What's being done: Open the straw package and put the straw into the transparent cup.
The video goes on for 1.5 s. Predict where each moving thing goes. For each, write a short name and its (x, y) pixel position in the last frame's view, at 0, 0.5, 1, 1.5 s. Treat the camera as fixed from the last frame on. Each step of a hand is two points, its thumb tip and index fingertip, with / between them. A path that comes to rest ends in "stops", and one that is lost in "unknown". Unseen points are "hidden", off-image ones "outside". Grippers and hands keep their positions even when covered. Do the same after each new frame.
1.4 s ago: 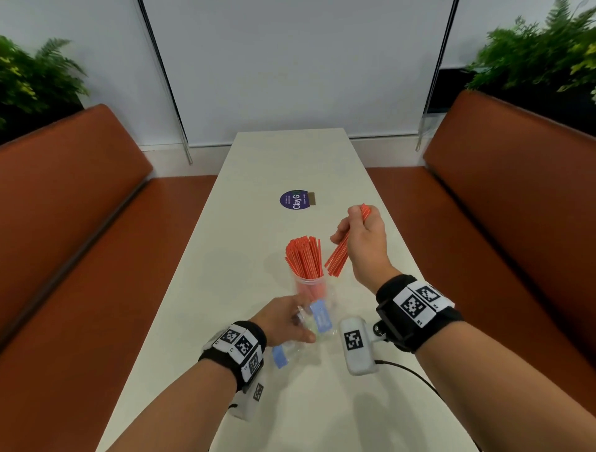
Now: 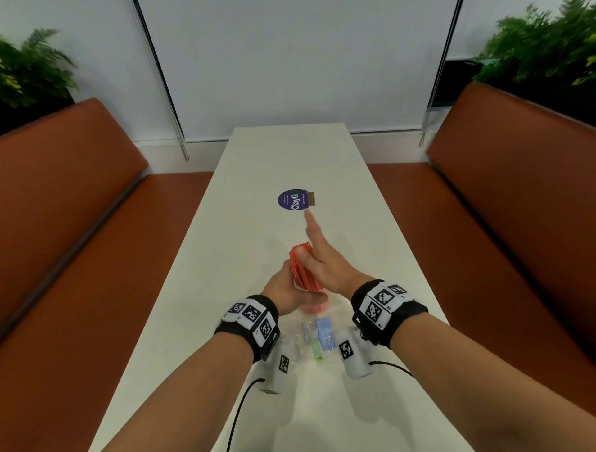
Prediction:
left hand: (331, 299)/(307, 260) (324, 304)/(312, 273) (331, 301)/(311, 264) (327, 306)/(305, 263)
right hand: (295, 249)/(304, 214) (286, 273)/(285, 237) (307, 251)/(296, 234) (301, 264)/(295, 244)

